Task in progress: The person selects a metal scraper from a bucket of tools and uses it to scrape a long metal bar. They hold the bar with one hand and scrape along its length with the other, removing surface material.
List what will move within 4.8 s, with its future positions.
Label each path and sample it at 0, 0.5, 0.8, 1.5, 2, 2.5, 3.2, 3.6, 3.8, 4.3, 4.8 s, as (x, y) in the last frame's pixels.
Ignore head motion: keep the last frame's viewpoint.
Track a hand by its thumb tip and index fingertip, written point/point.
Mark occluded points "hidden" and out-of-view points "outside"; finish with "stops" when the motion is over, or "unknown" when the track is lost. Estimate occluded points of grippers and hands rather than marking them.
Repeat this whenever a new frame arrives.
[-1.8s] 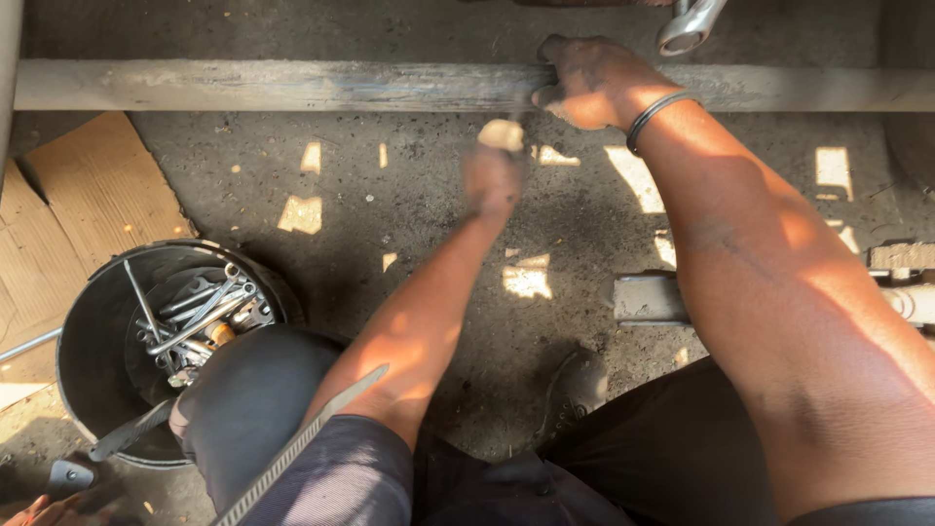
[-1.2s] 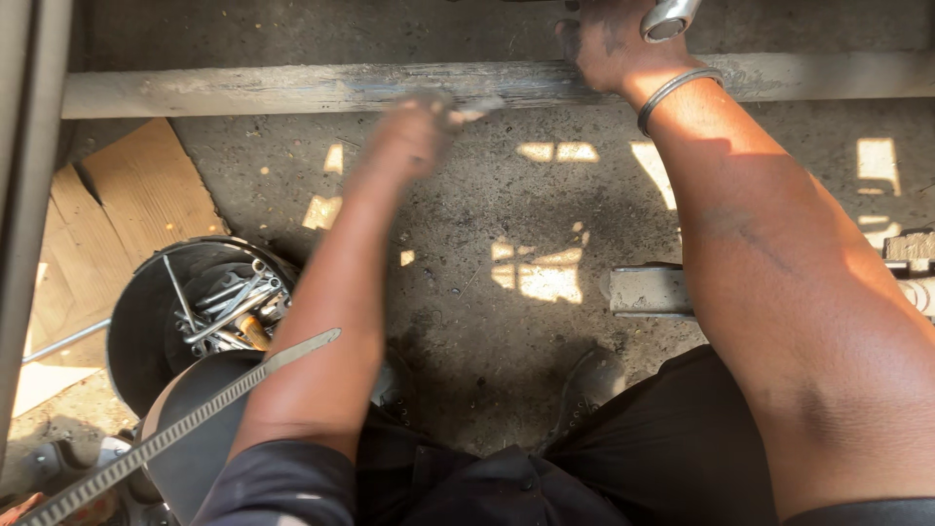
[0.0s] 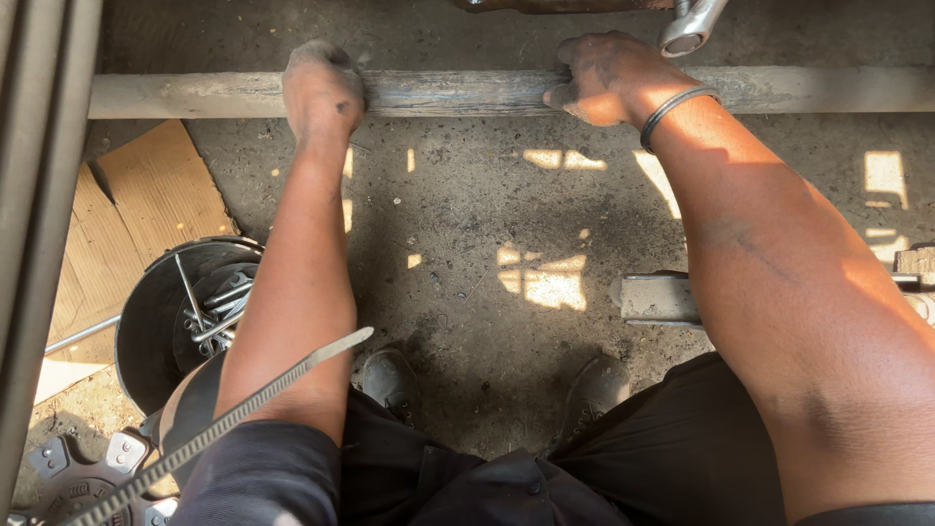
thin metal scraper: (378, 71) (375, 74) (377, 72) (398, 82) (360, 88) (386, 94) hidden hidden hidden hidden (439, 79)
left hand: (357, 64)/(358, 65) (369, 76)/(382, 75) (376, 77)/(383, 78) (391, 93)/(403, 90) (373, 99)/(378, 98) (389, 92)/(396, 92) (374, 65)/(363, 67) (354, 71)/(353, 76) (357, 67)/(360, 92) (370, 60)/(361, 76) (432, 65)/(426, 85)
right hand: (546, 99)/(566, 73) (547, 102)/(571, 77) (545, 112)/(561, 72) (547, 113)/(562, 65) (543, 132)/(554, 81) (541, 136)/(549, 91) (540, 135)/(554, 98) stops

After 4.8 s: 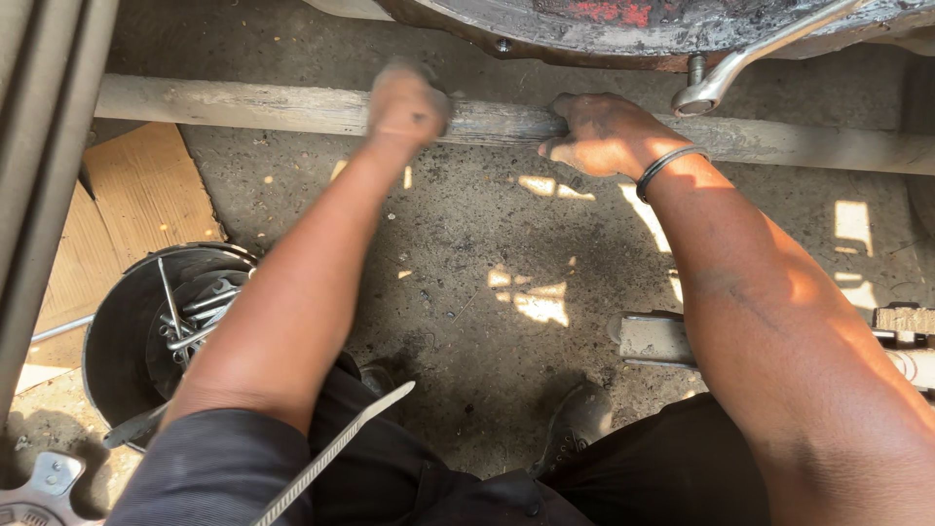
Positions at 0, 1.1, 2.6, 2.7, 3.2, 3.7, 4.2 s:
thin metal scraper: (441, 96) (452, 117) (456, 134) (460, 143) (478, 143) (469, 126) (450, 110)
left hand: (436, 83)/(429, 102) (451, 135)/(457, 105) (449, 149)/(454, 163) (451, 148)/(455, 162) (463, 155)/(466, 168) (453, 140)/(460, 145) (450, 132)/(455, 138)
right hand: (542, 152)/(558, 122) (567, 152)/(586, 118) (542, 148)/(559, 116) (542, 148)/(560, 118) (552, 142)/(573, 115) (553, 136)/(571, 109) (550, 138)/(566, 110)

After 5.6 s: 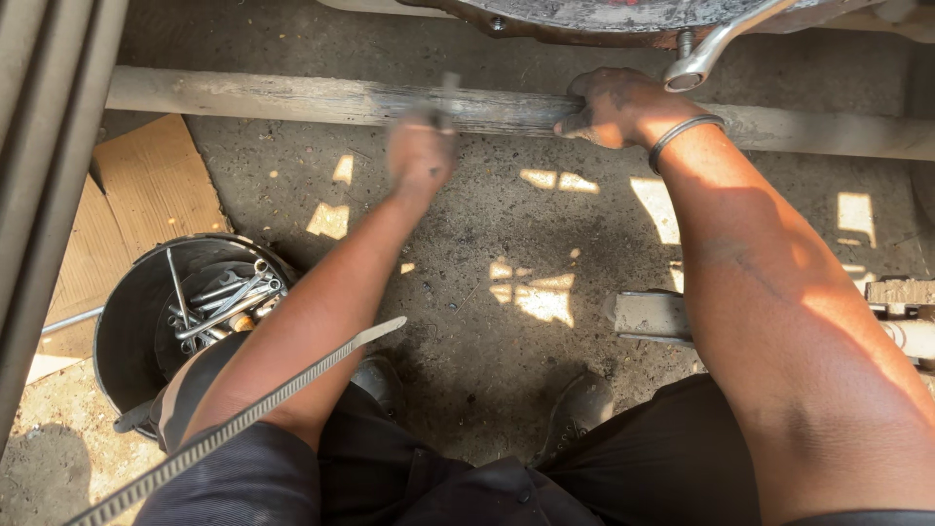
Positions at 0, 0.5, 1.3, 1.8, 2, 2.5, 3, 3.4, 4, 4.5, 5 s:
thin metal scraper: (447, 102) (475, 123) (396, 117) (441, 129) (431, 124) (415, 129) (520, 146) (494, 116) (463, 148) (546, 167) (614, 150)
left hand: (445, 120)/(446, 133) (470, 147)/(473, 154) (399, 129)/(405, 138) (436, 124)/(450, 147) (436, 123)/(444, 151) (438, 132)/(441, 150) (525, 159)/(518, 168) (506, 138)/(497, 149) (468, 163)/(467, 174) (510, 169)/(491, 169) (441, 142)/(446, 96)
right hand: (559, 129)/(573, 108) (556, 130)/(573, 104) (560, 121)/(578, 100) (558, 123)/(583, 99) (561, 122)/(580, 99) (560, 124)/(580, 104) (554, 129)/(574, 98) (549, 141)/(564, 109) (488, 235)/(492, 199) (521, 208)/(514, 208) (624, 143)/(624, 144)

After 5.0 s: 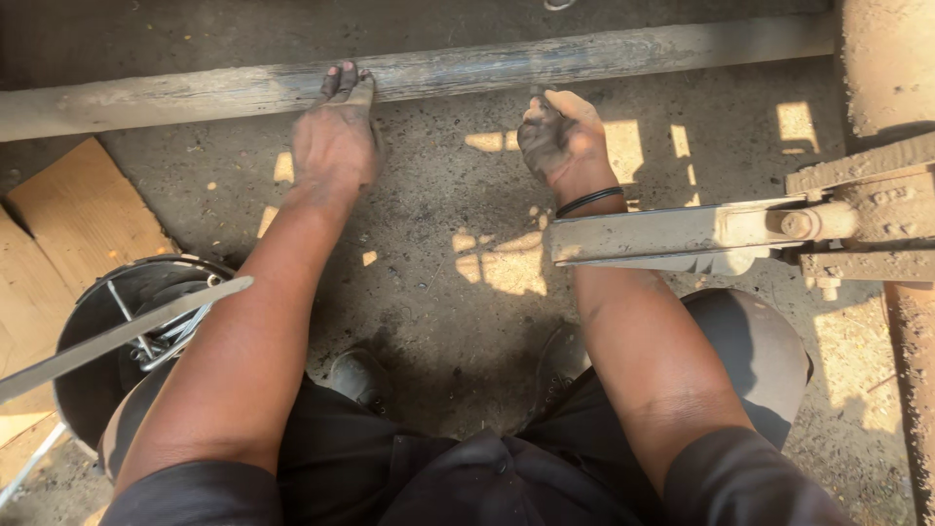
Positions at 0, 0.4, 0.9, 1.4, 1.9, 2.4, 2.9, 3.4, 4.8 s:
thin metal scraper: (538, 96) (540, 95) (540, 86) (492, 98) (484, 117) (500, 120) (506, 117) (465, 104) (425, 118)
left hand: (364, 121)/(360, 73) (376, 128)/(368, 76) (380, 131)/(370, 75) (371, 124)/(374, 78) stops
right hand: (545, 88)/(546, 89) (546, 88)/(522, 88) (543, 93)/(529, 87) (513, 119)/(484, 115) (488, 113)/(465, 103) (491, 134)/(475, 139) (502, 138)/(494, 134) (467, 119)/(466, 108) (432, 122)/(431, 129)

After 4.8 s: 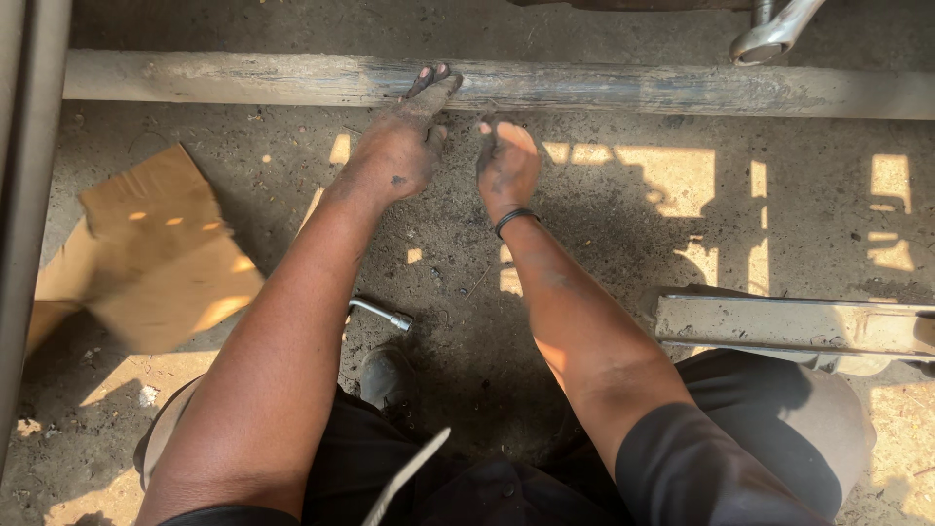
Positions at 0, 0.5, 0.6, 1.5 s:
thin metal scraper: (489, 117) (462, 118) (457, 118) (409, 99)
left hand: (443, 130)/(453, 76) (438, 136)/(452, 74) (439, 133)/(452, 72) (331, 23)/(331, 30)
right hand: (497, 123)/(493, 129) (467, 129)/(468, 128) (462, 128)/(465, 134) (433, 144)/(432, 154)

